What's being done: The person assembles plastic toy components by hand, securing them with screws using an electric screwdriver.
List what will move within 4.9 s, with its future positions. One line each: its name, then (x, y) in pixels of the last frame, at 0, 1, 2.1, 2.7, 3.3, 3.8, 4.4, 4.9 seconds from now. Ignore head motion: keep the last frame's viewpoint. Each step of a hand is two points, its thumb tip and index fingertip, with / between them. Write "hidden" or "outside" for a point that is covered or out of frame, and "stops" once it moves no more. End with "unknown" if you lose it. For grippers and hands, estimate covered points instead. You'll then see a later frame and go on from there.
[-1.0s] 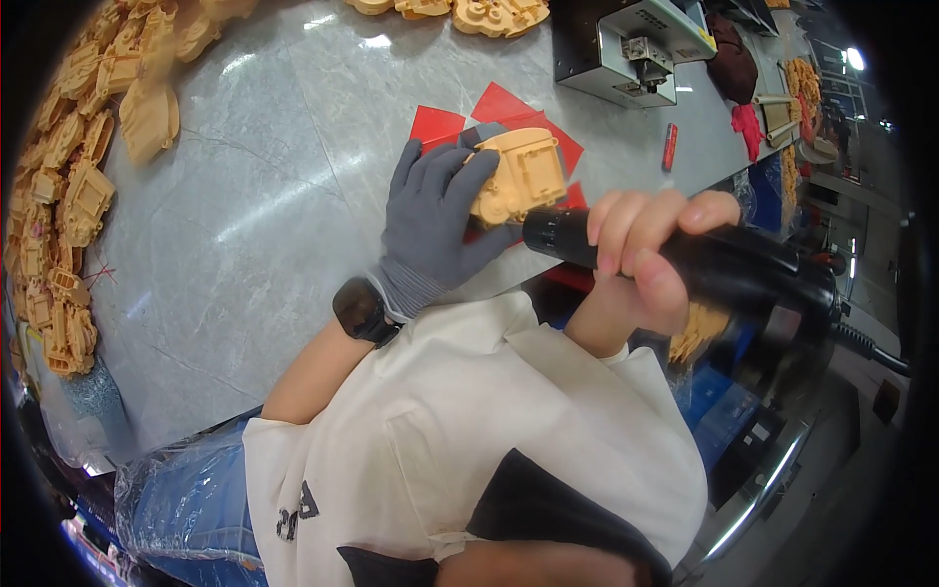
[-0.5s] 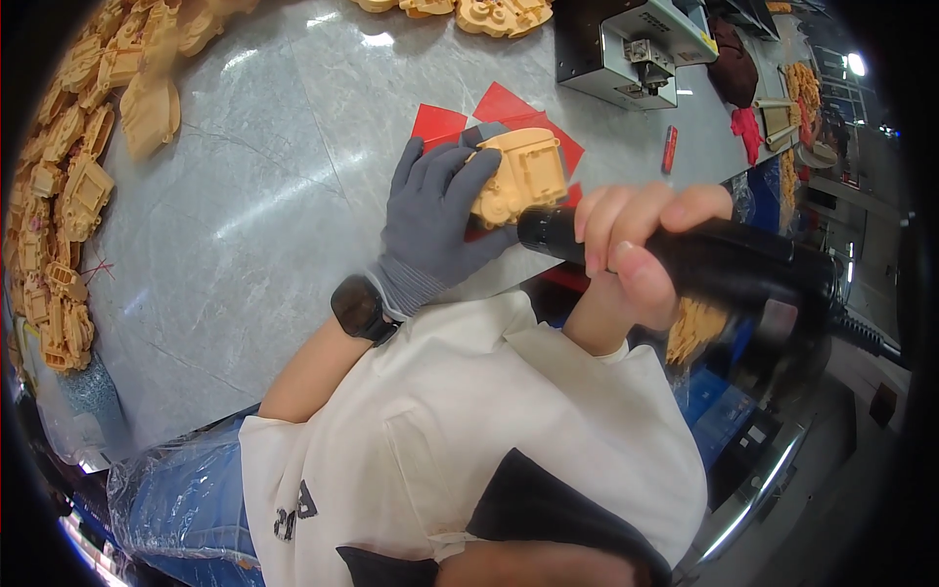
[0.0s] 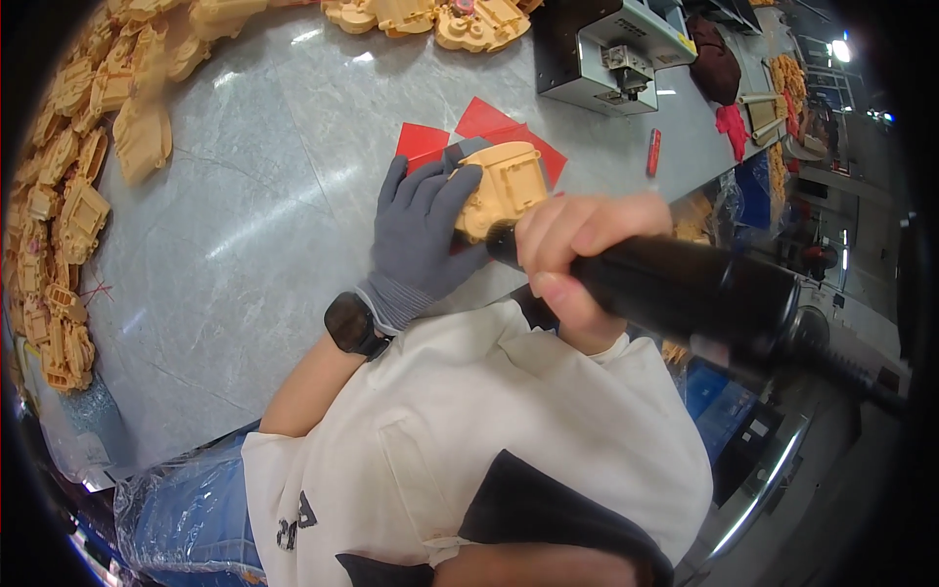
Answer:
black electric screwdriver: (646, 279) (712, 253) (759, 100) (757, 180) (736, 173) (738, 185) (666, 201) (662, 217)
right hand: (537, 284)/(589, 238) (655, 253)/(706, 186) (732, 62)/(757, 58) (747, 149)/(771, 142) (721, 140)/(739, 145) (726, 157)/(745, 158) (654, 206)/(676, 141) (659, 239)/(685, 171)

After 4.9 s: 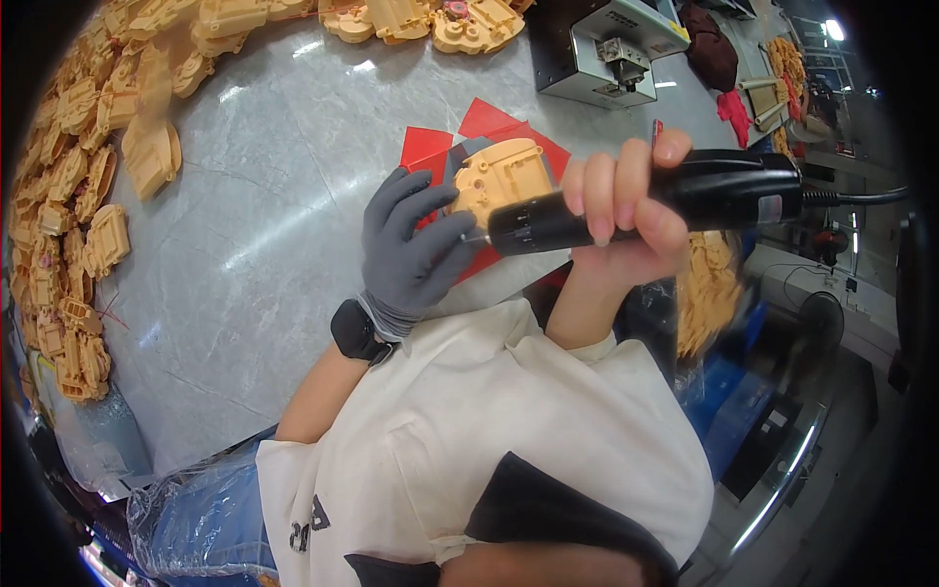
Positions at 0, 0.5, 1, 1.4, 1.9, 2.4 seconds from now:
black electric screwdriver: (657, 197) (664, 199) (664, 193) (663, 189) (651, 180) (684, 179)
left hand: (470, 243)/(469, 219) (471, 240)/(466, 219) (471, 238)/(466, 217) (467, 236)/(469, 212) (463, 234)/(465, 211) (488, 238)/(446, 165)
right hand: (656, 219)/(675, 149) (664, 212)/(688, 143) (663, 206)/(688, 134) (660, 200)/(682, 128) (658, 190)/(670, 125) (674, 173)/(703, 101)

